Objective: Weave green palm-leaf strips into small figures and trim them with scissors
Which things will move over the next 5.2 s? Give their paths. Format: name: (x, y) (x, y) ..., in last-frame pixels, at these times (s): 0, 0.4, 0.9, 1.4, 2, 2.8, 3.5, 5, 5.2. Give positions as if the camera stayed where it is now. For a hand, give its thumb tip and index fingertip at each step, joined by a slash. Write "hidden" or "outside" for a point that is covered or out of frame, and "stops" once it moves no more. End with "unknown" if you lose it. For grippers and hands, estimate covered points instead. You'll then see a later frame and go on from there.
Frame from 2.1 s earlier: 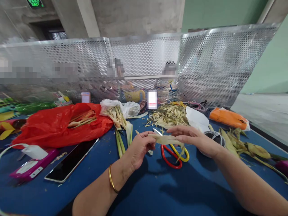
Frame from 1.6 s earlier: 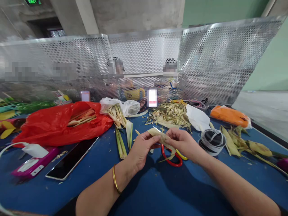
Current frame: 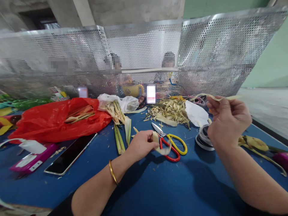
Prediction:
pale palm-leaf strip: (158, 147) (153, 142) (152, 137) (152, 112) (153, 113) (155, 122) (167, 127) (174, 121) (174, 125)
scissors with red and yellow handles: (171, 144) (171, 144) (167, 140) (180, 122) (176, 128) (176, 134) (180, 141) stops
thin palm-leaf sliver: (219, 99) (185, 114) hidden hidden hidden hidden hidden hidden hidden
left hand: (159, 145)/(161, 139) (160, 130)/(160, 135) (159, 123)/(157, 125) (158, 112)/(154, 114) (158, 112)/(155, 116) (158, 112)/(157, 112) (164, 119)/(160, 118) (169, 122)/(174, 110) (177, 127)/(180, 124)
right hand: (223, 99)/(224, 102) (183, 122)/(181, 119) (175, 151)/(170, 138) (172, 128)/(170, 121) (170, 132)/(168, 128) (176, 134)/(174, 127) (170, 128)/(170, 132) (185, 121)/(181, 125) (183, 123)/(182, 129)

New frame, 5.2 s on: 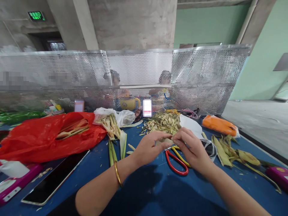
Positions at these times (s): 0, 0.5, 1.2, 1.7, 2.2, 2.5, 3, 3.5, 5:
pale palm-leaf strip: (168, 141) (167, 140) (149, 126) (144, 125) (151, 132) (155, 129) (166, 147) (169, 142) (159, 144)
scissors with red and yellow handles: (174, 158) (174, 158) (173, 151) (166, 149) (171, 147) (171, 153) (166, 167) stops
left hand: (171, 143)/(174, 140) (167, 142)/(163, 146) (148, 124)/(147, 127) (145, 124)/(143, 128) (153, 131)/(150, 135) (155, 133)/(156, 129) (167, 149)/(166, 144) (162, 148)/(161, 147) (164, 149)/(162, 153)
right hand: (176, 139)/(176, 145) (179, 134)/(177, 132) (172, 155)/(168, 147) (175, 138)/(164, 146) (167, 140)/(166, 147) (175, 152)/(174, 147) (169, 141)/(168, 144) (180, 135)/(178, 132) (164, 150)/(166, 148)

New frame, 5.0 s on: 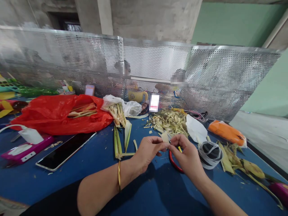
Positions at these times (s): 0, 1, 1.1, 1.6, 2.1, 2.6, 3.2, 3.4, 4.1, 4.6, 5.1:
pale palm-leaf strip: (165, 139) (162, 131) (162, 131) (163, 132) (170, 139) (160, 146) (165, 136) (164, 132) (167, 135) (166, 134) (164, 132)
right hand: (169, 144)/(171, 143) (170, 147)/(164, 145) (170, 147)/(165, 146) (170, 144)/(169, 148) (170, 146)/(171, 149) (171, 145)/(172, 140) (171, 145)/(166, 145) (171, 146)/(166, 145) (171, 144)/(170, 148) (170, 143)/(171, 145) (171, 144)/(168, 146)

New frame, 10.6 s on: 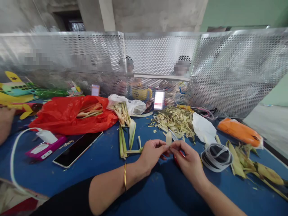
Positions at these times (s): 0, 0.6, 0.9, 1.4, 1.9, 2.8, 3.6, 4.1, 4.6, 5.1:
pale palm-leaf strip: (169, 139) (167, 139) (167, 139) (170, 141) (172, 144) stops
left hand: (173, 145)/(171, 149) (172, 147)/(169, 150) (169, 147)/(169, 149) (172, 147)/(171, 149) (174, 149)/(172, 152) (173, 149)/(171, 153) (176, 151)/(173, 153) (173, 150)/(171, 153) stops
right hand: (172, 147)/(171, 149) (173, 147)/(170, 150) (173, 148)/(170, 150) (173, 148)/(172, 151) (174, 150)/(174, 153) (177, 153)/(171, 152) (174, 148)/(175, 151) (175, 151)/(173, 153) stops

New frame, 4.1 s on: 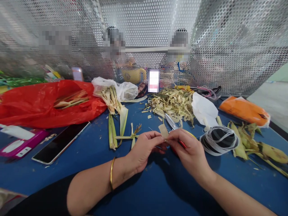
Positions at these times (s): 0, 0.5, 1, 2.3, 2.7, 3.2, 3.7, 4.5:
pale palm-leaf strip: (164, 131) (166, 132) (165, 132) (165, 133) (164, 133) (166, 134) (164, 134) (166, 137)

